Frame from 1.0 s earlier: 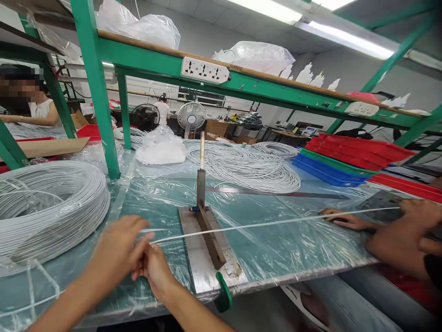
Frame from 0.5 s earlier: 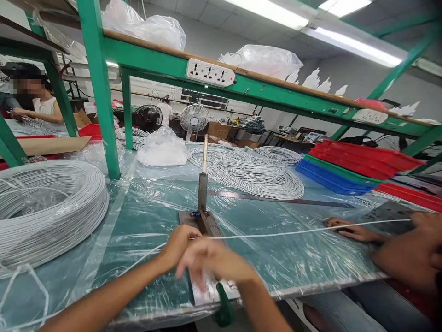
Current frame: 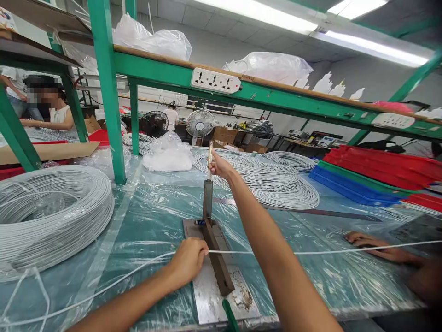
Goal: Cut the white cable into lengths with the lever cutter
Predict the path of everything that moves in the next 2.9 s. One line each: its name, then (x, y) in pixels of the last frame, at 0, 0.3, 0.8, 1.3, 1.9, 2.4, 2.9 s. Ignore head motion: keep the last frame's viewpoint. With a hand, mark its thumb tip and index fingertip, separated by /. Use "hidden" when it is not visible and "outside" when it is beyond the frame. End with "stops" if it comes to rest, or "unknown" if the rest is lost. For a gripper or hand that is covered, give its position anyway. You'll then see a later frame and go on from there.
cutter lever with brass-coloured handle: (217, 162) (221, 160) (290, 304) (294, 322) (287, 324) (236, 160) (210, 160)
long white cable: (204, 251) (209, 249) (210, 250) (210, 248) (203, 244) (195, 247) (193, 246)
left hand: (204, 249)/(209, 257) (213, 246)/(206, 254) (214, 247)/(203, 253) (214, 246)/(203, 252) (213, 242)/(203, 249) (203, 245)/(206, 252) (201, 241)/(205, 250)

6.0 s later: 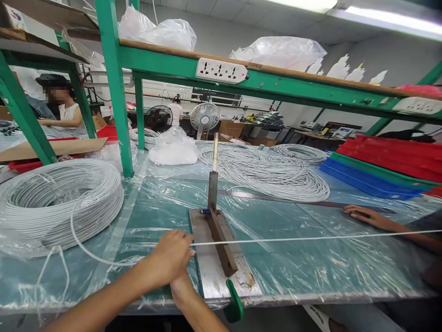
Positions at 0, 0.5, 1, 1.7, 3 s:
cutter lever with brass-coloured handle: (215, 155) (215, 155) (217, 153) (293, 273) (290, 211)
long white cable: (191, 244) (211, 236) (208, 235) (214, 233) (202, 234)
left hand: (190, 250)/(193, 242) (217, 237)/(219, 238) (212, 236)/(215, 240) (218, 232)/(210, 236) (207, 231)/(200, 240)

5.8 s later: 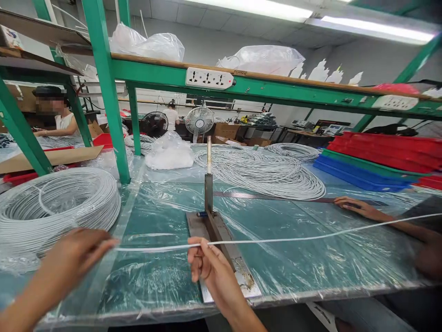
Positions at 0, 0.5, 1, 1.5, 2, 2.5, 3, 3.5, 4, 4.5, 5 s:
cutter lever with brass-coloured handle: (209, 158) (209, 158) (209, 158) (209, 158) (211, 156) (271, 187) (295, 296) (285, 292) (277, 291) (238, 150) (209, 157)
long white cable: (193, 246) (155, 245) (203, 242) (203, 238) (207, 236) (214, 239) (213, 235) (212, 236) (209, 232) (199, 236) (196, 239)
right hand: (203, 239)/(188, 241) (156, 233)/(138, 244) (147, 256)/(146, 282) (214, 165)/(208, 170) (215, 144)/(207, 156) (264, 173)/(251, 187) (267, 269)/(260, 248) (264, 286)/(262, 282) (265, 298)/(258, 272) (253, 138)/(224, 151) (207, 145)/(206, 151)

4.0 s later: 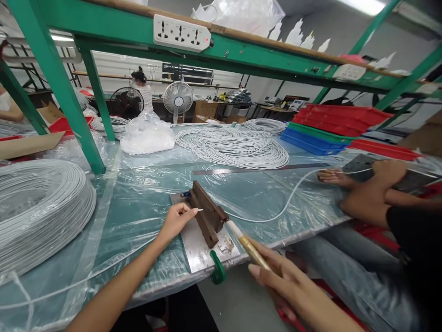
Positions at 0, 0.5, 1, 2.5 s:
cutter lever with brass-coloured handle: (256, 255) (218, 123) (188, 135) (186, 132)
long white cable: (192, 212) (183, 217) (179, 221) (182, 242)
left hand: (199, 208)/(188, 218) (188, 212)/(188, 223) (184, 216)/(188, 226) (189, 237)/(196, 244)
right hand: (245, 263)/(238, 240) (233, 107)/(204, 127) (185, 121)/(185, 130) (167, 246)/(163, 250)

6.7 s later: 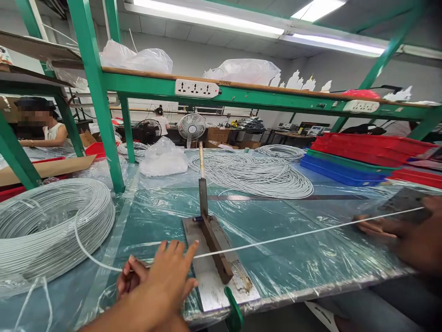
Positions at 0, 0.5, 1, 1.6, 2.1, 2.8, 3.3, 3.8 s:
cutter lever with brass-coloured handle: (202, 161) (202, 161) (201, 161) (234, 166) (277, 292) (259, 301) (266, 206) (204, 160)
long white cable: hidden (203, 251) (205, 252) (211, 246) (208, 244) (206, 244) (198, 242) (195, 257)
left hand: (191, 282)/(196, 251) (207, 250)/(205, 258) (215, 256)/(217, 254) (220, 242)/(204, 248) (212, 243)/(205, 248) (212, 242)/(203, 248) (205, 240)/(199, 248) (204, 252)/(204, 263)

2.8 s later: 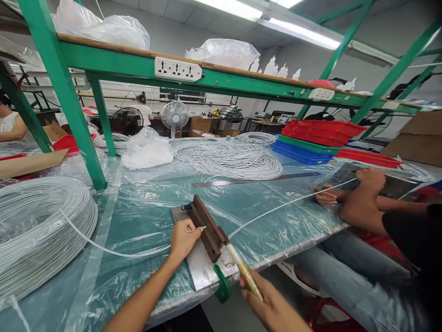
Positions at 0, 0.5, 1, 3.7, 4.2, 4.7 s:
cutter lever with brass-coloured handle: (245, 274) (254, 188) (190, 147) stops
long white cable: (195, 230) (188, 229) (186, 245) (180, 249) (145, 245) hidden
left hand: (201, 227)/(192, 234) (195, 226)/(189, 235) (195, 239)/(195, 248) unknown
right hand: (240, 283)/(238, 279) (263, 163)/(232, 186) (190, 137)/(186, 143) (182, 237)/(163, 249) (138, 235)/(127, 255) (189, 209)/(182, 222)

